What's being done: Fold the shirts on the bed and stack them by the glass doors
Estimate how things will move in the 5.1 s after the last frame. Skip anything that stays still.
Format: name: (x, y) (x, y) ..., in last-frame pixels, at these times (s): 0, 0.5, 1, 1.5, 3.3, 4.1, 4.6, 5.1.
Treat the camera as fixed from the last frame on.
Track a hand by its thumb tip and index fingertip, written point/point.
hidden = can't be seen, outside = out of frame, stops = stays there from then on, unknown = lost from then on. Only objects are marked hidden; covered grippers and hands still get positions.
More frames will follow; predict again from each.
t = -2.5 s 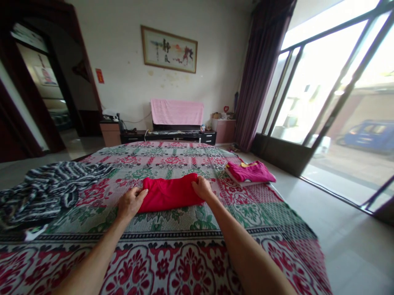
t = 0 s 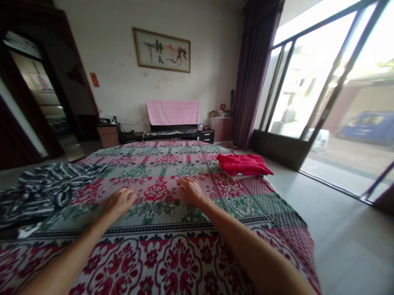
black and white striped shirt: (49, 188) (49, 188) (52, 183) (114, 178) (166, 174) (160, 176) (155, 176) (158, 174)
white colorful-print garment: (28, 231) hidden hidden hidden (73, 215) (63, 205) (49, 204) (49, 204)
left hand: (134, 195)/(135, 193) (65, 202)/(68, 195) (38, 194)/(40, 198) (144, 185)/(148, 188) (42, 197)/(47, 189) (57, 202)/(53, 185) (132, 188)/(141, 176) (140, 180)/(149, 176)
right hand: (181, 187)/(177, 186) (161, 189)/(157, 190) (161, 188)/(157, 188) (163, 177)/(164, 175) (194, 166)/(198, 164) (196, 174)/(199, 167) (191, 175)/(190, 171) (198, 163)/(195, 161)

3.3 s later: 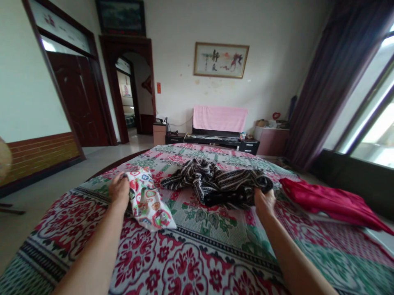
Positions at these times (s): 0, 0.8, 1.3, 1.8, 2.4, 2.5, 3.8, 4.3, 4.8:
black and white striped shirt: (217, 184) (210, 184) (208, 183) (213, 183) (218, 200) (218, 200) (212, 189) (204, 187) (205, 186)
white colorful-print garment: (147, 199) (143, 189) (146, 190) (146, 190) (146, 190) (146, 190) (146, 190) (137, 184) (137, 179)
left hand: (130, 178)/(132, 172) (137, 185)/(136, 170) (192, 191)/(199, 182) (197, 185)/(205, 182) (206, 194)/(206, 198) (204, 186)/(202, 191) (184, 194)/(184, 182) (151, 200)/(148, 184) (127, 180)/(134, 173)
right hand: (255, 185)/(258, 183) (253, 194)/(257, 187) (249, 194)/(246, 188) (264, 184)/(257, 180) (276, 187)/(269, 182) (277, 189)/(270, 183) (255, 172)/(257, 164) (224, 213)/(224, 191) (246, 197)/(236, 187)

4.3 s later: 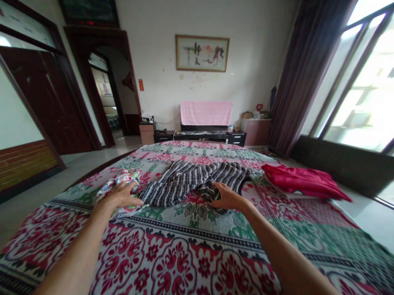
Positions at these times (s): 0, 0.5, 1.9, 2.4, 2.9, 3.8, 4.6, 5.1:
black and white striped shirt: (192, 182) (193, 180) (194, 181) (187, 194) (190, 193) (196, 185) (189, 146) (195, 168)
white colorful-print garment: (121, 187) (122, 181) (108, 184) stops
left hand: (139, 202)/(135, 185) (111, 185)/(118, 176) (147, 181)/(151, 176) (137, 198)/(142, 193) (141, 213)/(146, 192) (157, 186)/(158, 188) (150, 143)/(149, 140) (155, 177)/(160, 171)
right hand: (212, 204)/(212, 183) (232, 186)/(222, 178) (234, 196)/(233, 192) (246, 214)/(236, 197) (241, 206)/(235, 189) unknown

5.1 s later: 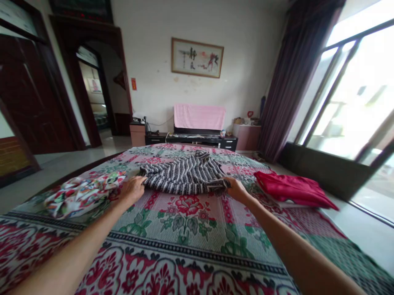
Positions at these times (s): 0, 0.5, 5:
left hand: (141, 184)/(148, 177) (141, 190)/(150, 186) unknown
right hand: (227, 187)/(219, 179) (248, 199)/(237, 193) (233, 207)/(225, 196)

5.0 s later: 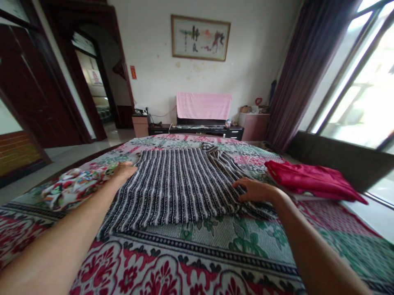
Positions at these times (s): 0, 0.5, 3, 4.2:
black and white striped shirt: hidden (185, 184) (189, 171) (186, 173)
right hand: (241, 199)/(232, 188) (251, 193)/(245, 191) unknown

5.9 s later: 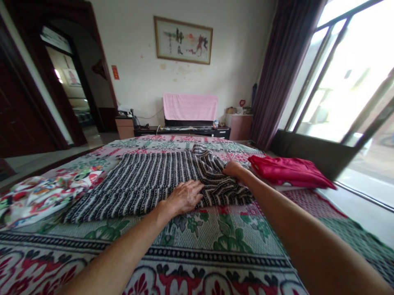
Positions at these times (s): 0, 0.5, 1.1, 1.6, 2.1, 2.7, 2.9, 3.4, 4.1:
left hand: (202, 195)/(204, 188) (203, 195)/(205, 187) (201, 194)/(209, 188) (201, 194)/(203, 185) (202, 194)/(203, 186) (200, 194)/(199, 181) (201, 195)/(197, 182) (118, 195)/(127, 191) (115, 195)/(120, 190)
right hand: (223, 170)/(224, 170) (228, 166)/(228, 166) (218, 176)/(213, 174) (226, 165)/(223, 166) (232, 182)/(233, 183) (215, 178)/(212, 173) (214, 179)/(212, 174) (214, 179)/(204, 170) (211, 188)/(209, 187)

